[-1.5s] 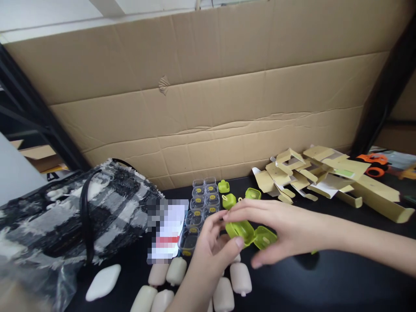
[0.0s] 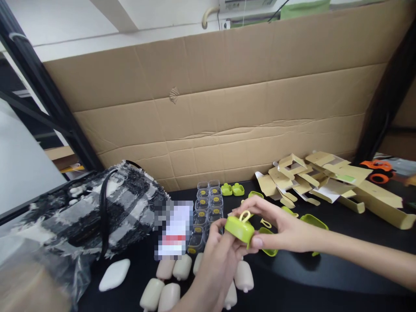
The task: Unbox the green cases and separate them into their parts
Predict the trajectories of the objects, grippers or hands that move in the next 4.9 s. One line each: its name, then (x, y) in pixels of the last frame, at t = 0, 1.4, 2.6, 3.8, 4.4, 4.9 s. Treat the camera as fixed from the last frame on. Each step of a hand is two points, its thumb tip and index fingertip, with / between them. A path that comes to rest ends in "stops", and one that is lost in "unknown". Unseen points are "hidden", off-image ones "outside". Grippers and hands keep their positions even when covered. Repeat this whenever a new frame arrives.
green case shell: (239, 230) (249, 175) (248, 186) stops
green case shell: (246, 211) (246, 211) (246, 211) (250, 203) (253, 219) (250, 219)
yellow pull loop: (245, 216) (246, 239) (245, 240) hidden hidden hidden
yellow pull loop: (243, 203) (243, 203) (243, 203) hidden (245, 208) (235, 223)
left hand: (239, 220)/(234, 221) (238, 245)/(240, 250) (236, 246)/(239, 252) (256, 233)/(264, 234) (257, 230)/(244, 206) (242, 218)/(238, 226)
right hand: (252, 243)/(241, 216) (249, 181)/(245, 172) (246, 188)/(243, 186) (258, 200)/(251, 193) (258, 218)/(254, 213) (251, 223)/(252, 217)

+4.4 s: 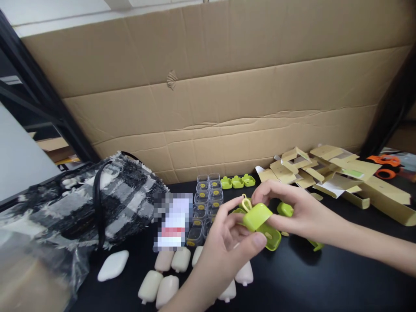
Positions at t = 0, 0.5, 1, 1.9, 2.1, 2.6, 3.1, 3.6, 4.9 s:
green case shell: (257, 217) (253, 218) (253, 222) (236, 184) (231, 188) (228, 192) stops
green case shell: (247, 205) (247, 205) (247, 205) (247, 205) (247, 205) (247, 205) (245, 191) (239, 210) (255, 224)
yellow pull loop: (246, 204) (235, 219) (240, 226) (280, 223) stops
yellow pull loop: hidden hidden hidden hidden (243, 199) (243, 199) (236, 204) (226, 211) (241, 227)
left hand: (260, 228)/(245, 201) (244, 214)/(239, 222) (259, 233)/(243, 209) (229, 207)/(214, 195) (222, 206)/(216, 198) (219, 210)/(219, 205) (235, 211)/(233, 209) (237, 211)/(233, 204) (262, 241)/(243, 213)
right hand: (260, 214)/(256, 209) (253, 219)/(254, 213) (254, 231)/(255, 230) (238, 199)/(230, 178) (233, 197)/(228, 183) (239, 196)/(231, 191) (249, 197)/(242, 186) (245, 219)/(242, 217) (258, 234)/(262, 232)

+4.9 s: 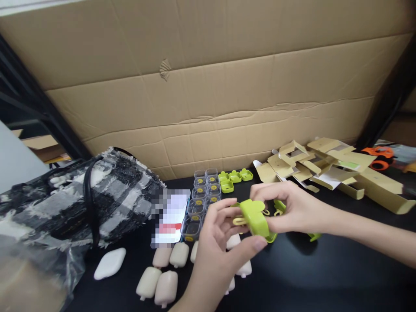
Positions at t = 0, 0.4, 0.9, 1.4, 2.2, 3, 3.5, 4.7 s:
green case shell: (254, 218) (237, 219) (244, 214) (240, 183) stops
green case shell: (239, 213) (239, 213) (239, 213) (239, 213) (244, 213) (239, 209) (251, 218) (266, 239)
yellow pull loop: (239, 221) (268, 194) (270, 205) (271, 216) stops
left hand: (261, 234)/(242, 207) (249, 226)/(232, 208) (251, 223)/(232, 198) (218, 210)/(206, 193) (234, 216)/(228, 204) (232, 207)/(229, 209) (245, 222)/(240, 219) (269, 250)/(257, 213)
right hand: (257, 227)/(261, 226) (275, 195)/(273, 198) (256, 225)/(246, 208) (244, 188)/(245, 191) (238, 207)/(237, 205) (238, 201)/(242, 200) (253, 219)/(249, 213) (268, 232)/(265, 231)

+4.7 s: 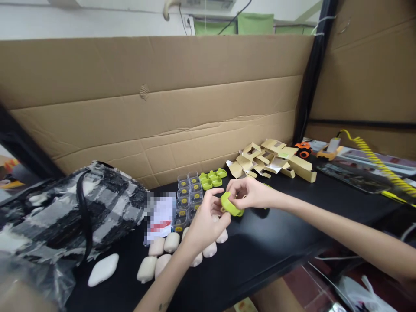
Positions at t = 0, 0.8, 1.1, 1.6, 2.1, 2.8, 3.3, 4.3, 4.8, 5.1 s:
green case shell: (231, 205) (225, 166) (228, 172) stops
green case shell: (237, 207) (237, 207) (237, 207) (237, 207) (226, 191) (234, 202) (233, 201) (229, 211) (213, 186) (214, 189)
yellow pull loop: (237, 207) (237, 207) (237, 207) (237, 207) (232, 207) (224, 207) (223, 207) (234, 209) (242, 200) (248, 200)
left hand: (234, 213)/(226, 193) (232, 165)/(229, 162) (232, 171)/(229, 166) (231, 172)/(228, 167) (230, 196)/(221, 181) (230, 202)/(226, 203) (229, 202)/(225, 206) (234, 217)/(230, 201) (219, 189)/(216, 192) (217, 192)/(215, 196)
right hand: (234, 204)/(232, 203) (246, 193)/(244, 194) (251, 171)/(246, 172) (244, 185)/(241, 188) (229, 187)/(226, 186) (234, 201)/(233, 204) (233, 201)/(231, 204) (239, 205)/(241, 206) (243, 198)/(242, 201) (251, 170)/(252, 174)

